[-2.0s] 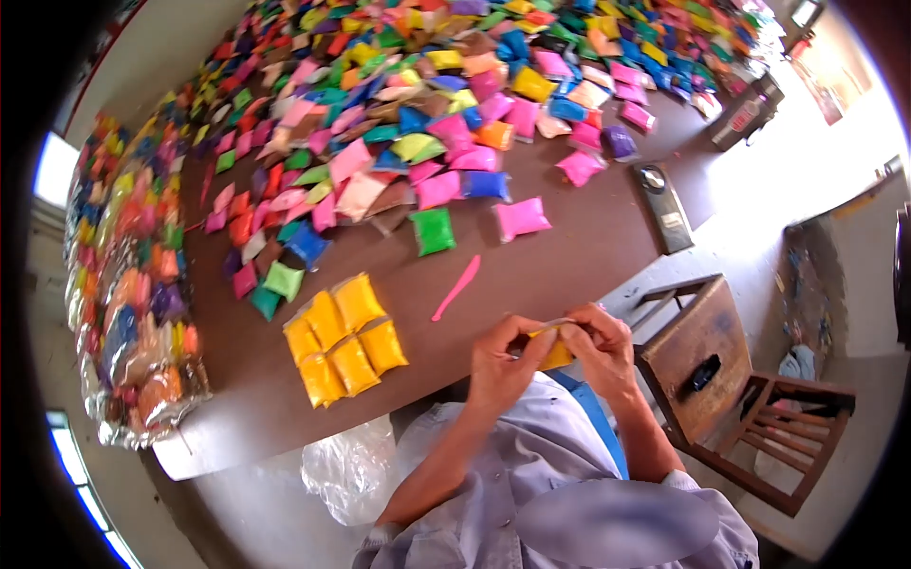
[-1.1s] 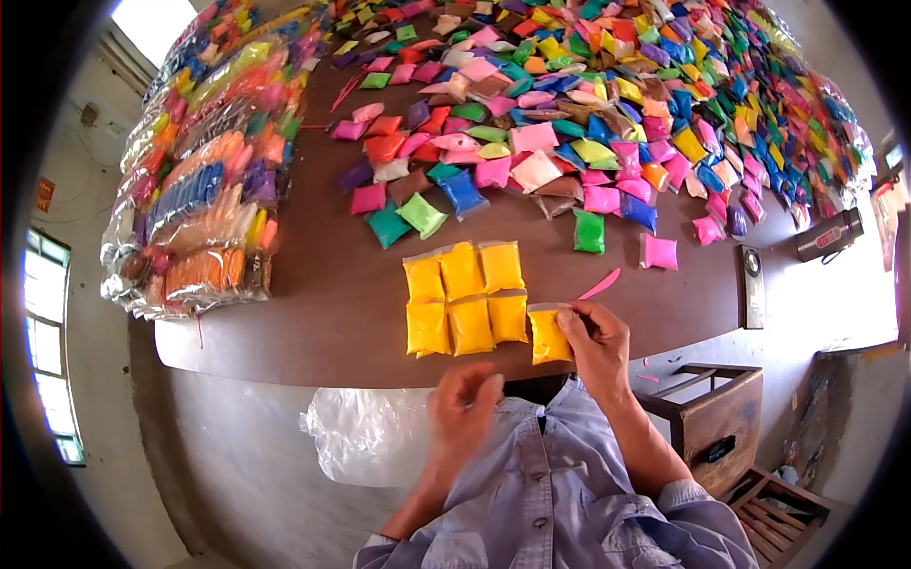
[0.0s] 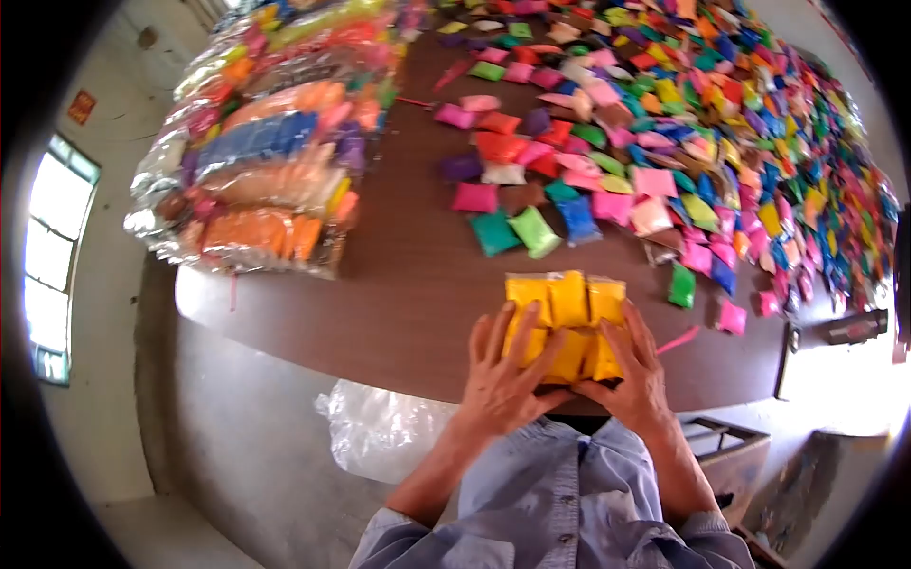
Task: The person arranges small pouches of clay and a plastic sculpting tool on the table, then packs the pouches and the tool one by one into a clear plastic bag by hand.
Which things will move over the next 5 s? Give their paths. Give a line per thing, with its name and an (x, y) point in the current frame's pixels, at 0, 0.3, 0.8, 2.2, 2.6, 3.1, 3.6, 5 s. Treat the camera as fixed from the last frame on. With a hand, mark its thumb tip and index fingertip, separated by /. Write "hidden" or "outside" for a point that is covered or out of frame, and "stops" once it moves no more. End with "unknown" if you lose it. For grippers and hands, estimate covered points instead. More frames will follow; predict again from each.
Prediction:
clear plastic bag: hidden hidden hidden hidden (349, 414) (308, 426) (410, 502) (730, 351)
yellow clay pouch: (608, 356) (595, 348) (533, 331) stops
yellow clay pouch: (567, 356) (555, 349) (491, 333) stops
yellow clay pouch: (524, 346) (520, 341) (459, 330) (450, 335) stops
yellow clay pouch: (606, 300) (593, 295) (531, 280) stops
yellow clay pouch: (568, 299) (557, 292) (492, 277) stops
yellow clay pouch: (528, 297) (523, 294) (458, 282) stops
left hand: (563, 391)/(563, 335) (548, 382)/(553, 332) (488, 365)/(485, 319) (409, 436)/(403, 434) (346, 446)/(352, 448) (283, 457)/(294, 460) (273, 464)/(293, 482) (710, 402)/(739, 374)
right hand: (582, 383)/(604, 323) (563, 375)/(580, 319) (504, 360)/(513, 305) (581, 397)/(573, 392) (551, 411)/(543, 407) (528, 434)/(519, 429) (477, 474)/(463, 466) (753, 381)/(757, 353)

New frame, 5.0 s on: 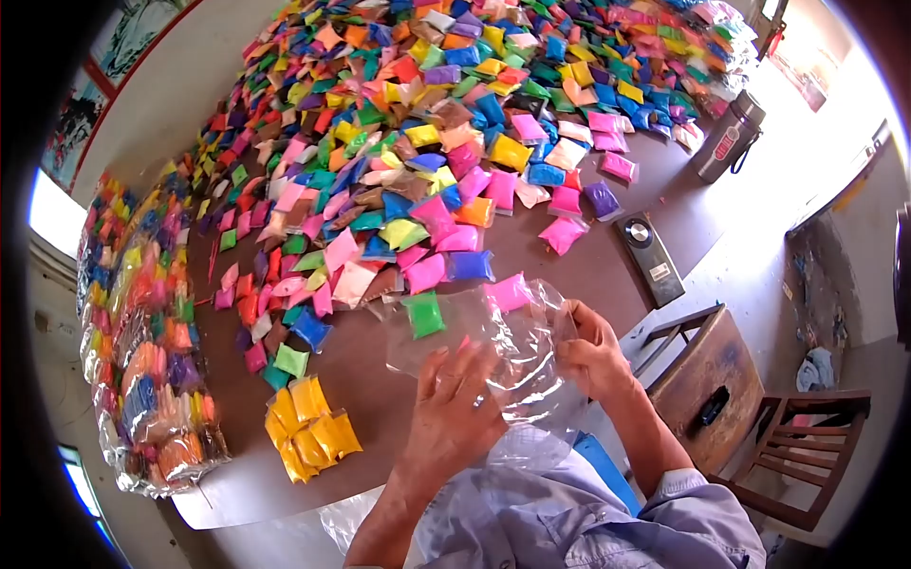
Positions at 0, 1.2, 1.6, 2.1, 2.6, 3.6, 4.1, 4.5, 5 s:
clear plastic bag: (491, 349) (530, 321) (499, 327) (495, 326) (484, 325) (519, 321) (509, 326) (500, 321) (477, 323)
left hand: (506, 408)/(509, 369) (498, 450)/(494, 425) (493, 449)/(486, 444) (476, 438)/(472, 436) (472, 413)/(478, 415) (554, 379)/(572, 350) (563, 383)/(569, 360) (569, 345)/(564, 326) (506, 277)/(494, 237)
right hand: (560, 349)/(548, 315) (603, 227)/(597, 221) (581, 218)/(572, 215) (564, 211)/(556, 210) (561, 370)/(556, 366) (595, 375)/(593, 393) (607, 371)/(603, 366) (597, 375)/(594, 368) (583, 403)/(582, 389)

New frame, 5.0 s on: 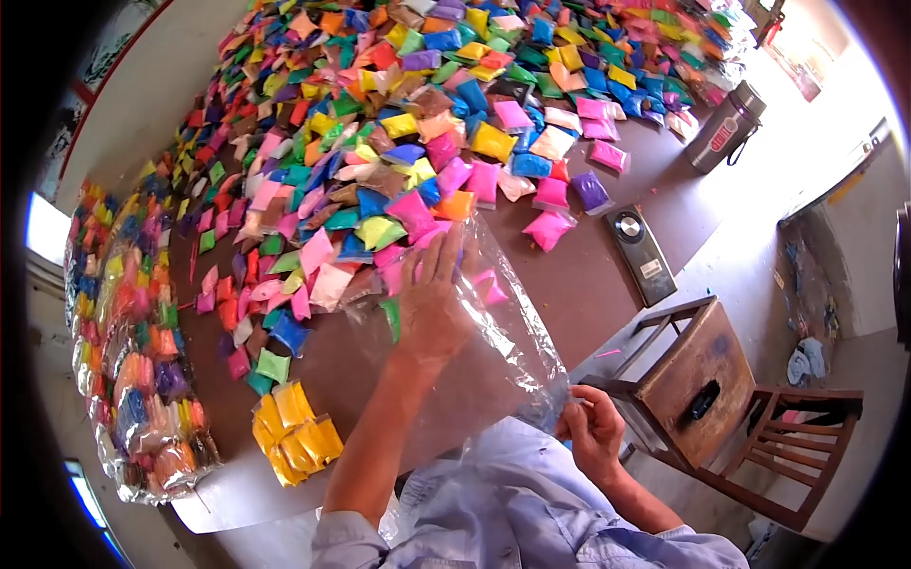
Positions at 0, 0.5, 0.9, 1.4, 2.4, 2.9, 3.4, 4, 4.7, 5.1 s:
clear plastic bag: (458, 327) (423, 310) (387, 314) (370, 319) (374, 326) (372, 334) (367, 327) (362, 335) stops
yellow clay pouch: (319, 441) (319, 441) (319, 441) (319, 441) (318, 440) (299, 446) (408, 379) (439, 386) (430, 384) (457, 377)
left hand: (488, 278)/(474, 236) (418, 349)/(404, 318) (398, 423)/(389, 399) (386, 417)/(383, 416) (315, 445)/(295, 434) (303, 455)/(287, 443) (389, 396)/(371, 387) (419, 407)/(412, 388) (417, 415)/(414, 387) (434, 412)/(437, 371)
right hand: (569, 407)/(569, 392) (531, 361)/(525, 350) (505, 362)/(501, 349) (482, 368)/(484, 350) (474, 365)/(473, 353) (470, 368)/(469, 357) (468, 368)/(466, 356) (472, 364)/(471, 347) (395, 432)/(388, 434) (401, 445)/(398, 444)

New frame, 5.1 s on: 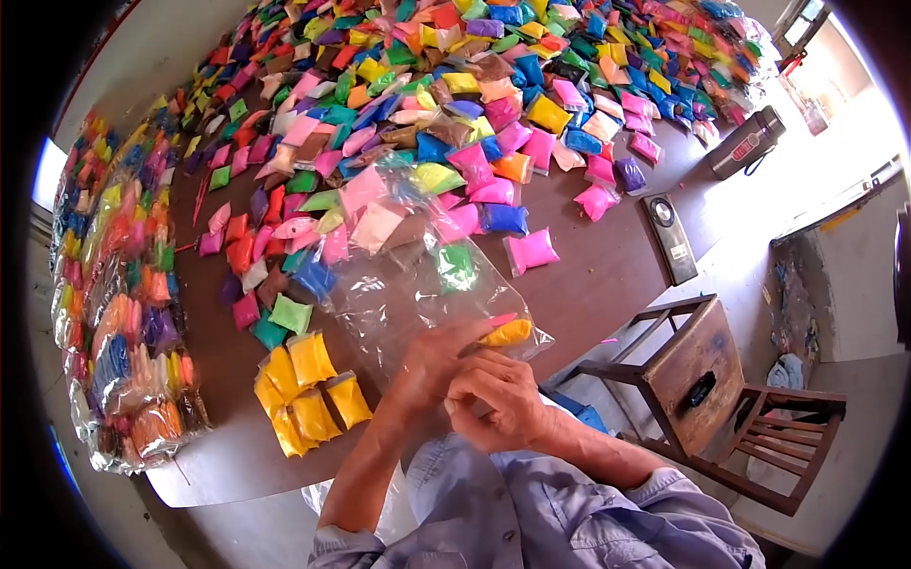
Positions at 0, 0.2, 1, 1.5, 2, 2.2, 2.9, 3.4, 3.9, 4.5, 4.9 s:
clear plastic bag: (424, 277) (428, 270) (424, 282) (414, 295) (421, 294) (420, 292) (419, 289) (420, 287) (424, 285) (403, 300) (406, 310)
yellow clay pouch: (507, 333) (517, 333) (511, 344) (509, 344) (507, 345) (507, 346) (506, 347) (507, 346) (509, 349) (493, 368) (491, 367)
yellow clay pouch: (349, 401) (349, 401) (349, 401) (349, 401) (357, 404) (356, 411) (472, 330) (495, 328) (508, 329) (487, 350) (478, 355)
left hand: (488, 367)/(494, 322) (494, 362)/(509, 325) (485, 360)/(494, 349) (460, 374)/(462, 353) (360, 407)/(349, 385) (358, 415)/(348, 394) (460, 338)/(446, 333) (480, 347)/(474, 337) (491, 345)/(492, 332) (475, 369)/(473, 343) (376, 403)/(369, 392)
right hand: (459, 399)/(462, 397) (487, 384)/(483, 377) (519, 308)/(521, 294) (520, 307)/(521, 295) (519, 310)/(520, 298) (520, 312)/(520, 298) (520, 312)/(521, 296) (522, 307)/(522, 295) (527, 309)/(522, 298) (501, 326)/(500, 318) (494, 328)/(498, 319)

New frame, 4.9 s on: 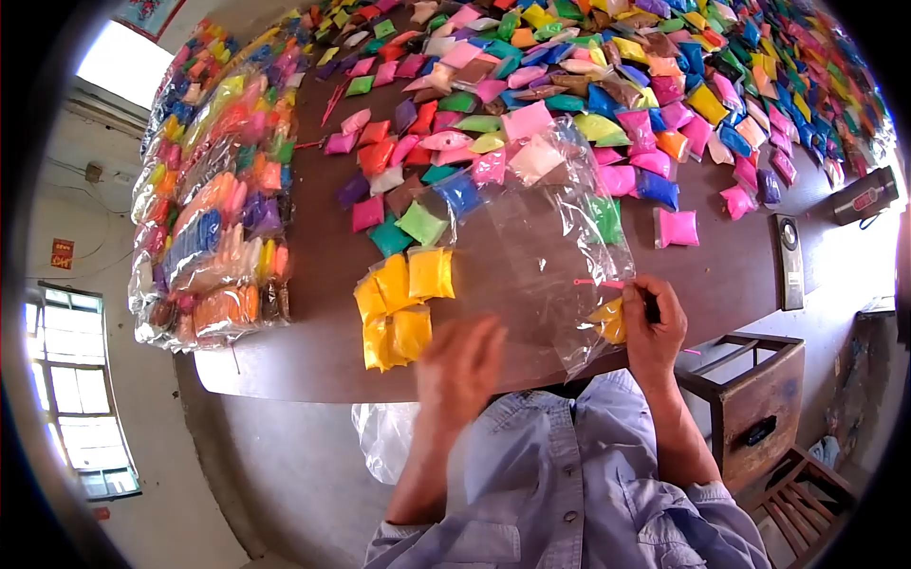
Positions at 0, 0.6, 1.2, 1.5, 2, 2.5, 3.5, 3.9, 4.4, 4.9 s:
clear plastic bag: (548, 249) (549, 249) (555, 242) (549, 241) (552, 240) (548, 246) (555, 242) (554, 238) (562, 236) (542, 247)
yellow clay pouch: (411, 333) (413, 335) (552, 293) (571, 292) (607, 289) (605, 298) stops
yellow clay pouch: (377, 343) (377, 343) (377, 343) (377, 343) (377, 343) (377, 343) (462, 304) (573, 280) (611, 281) (613, 279)
left hand: (493, 334)/(491, 320) (402, 337)/(393, 314) (531, 308)/(527, 294) (547, 308)/(540, 293) (586, 298)/(595, 283) (557, 316)/(564, 294) (438, 322)/(431, 304) (550, 289)/(548, 277) (576, 291)/(584, 276) (513, 308)/(515, 290)
right hand: (629, 292)/(635, 283) (630, 293)/(635, 287) (635, 287)/(640, 281) (642, 286)/(638, 280) (640, 286)/(639, 277) (637, 286)/(638, 278) (635, 288)/(638, 280) (634, 287)/(637, 277) (634, 287)/(643, 263) (632, 287)/(637, 264)

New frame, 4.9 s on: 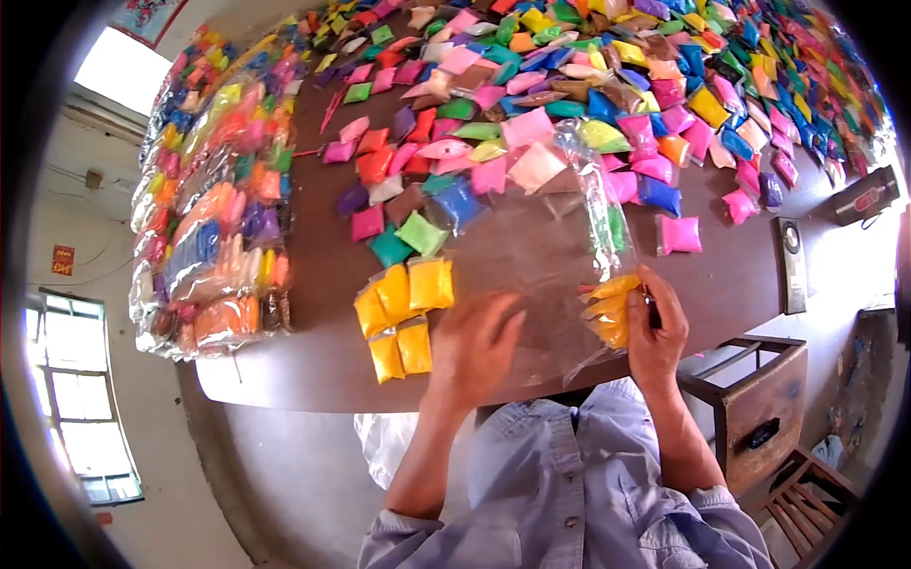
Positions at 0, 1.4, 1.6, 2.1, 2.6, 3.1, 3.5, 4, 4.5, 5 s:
yellow clay pouch: (613, 337) (614, 339) (614, 338) (613, 338) (607, 343) (602, 360) stops
yellow clay pouch: (609, 321) (610, 322) (610, 321) (611, 323) (604, 327) (599, 345) stops
yellow clay pouch: (608, 306) (607, 306) (607, 305) (609, 307) (604, 313) (599, 331) stops
yellow clay pouch: (615, 287) (612, 289) (611, 289) (613, 291) (611, 295) (604, 315) stops
yellow clay pouch: (416, 347) (451, 350) (505, 298) (598, 278) (608, 278) (604, 295) (608, 289) (599, 292) stops
yellow clay pouch: (386, 357) (386, 357) (386, 357) (386, 357) (386, 357) (386, 357) (386, 357) (407, 354) (442, 332) (551, 259)
left hand: (515, 319)/(517, 301) (449, 352)/(433, 319) (498, 297)/(483, 289) (574, 295)/(577, 272) (578, 294)/(585, 273) (573, 313)/(580, 292) (575, 309)/(585, 284) (425, 343)/(405, 331) (424, 337)/(416, 325) (519, 279)/(513, 272)
right hand: (634, 296)/(640, 272) (633, 297)/(639, 274) (633, 297)/(638, 274) (631, 298)/(638, 273) (629, 302)/(635, 266) (622, 318)/(627, 277) stops

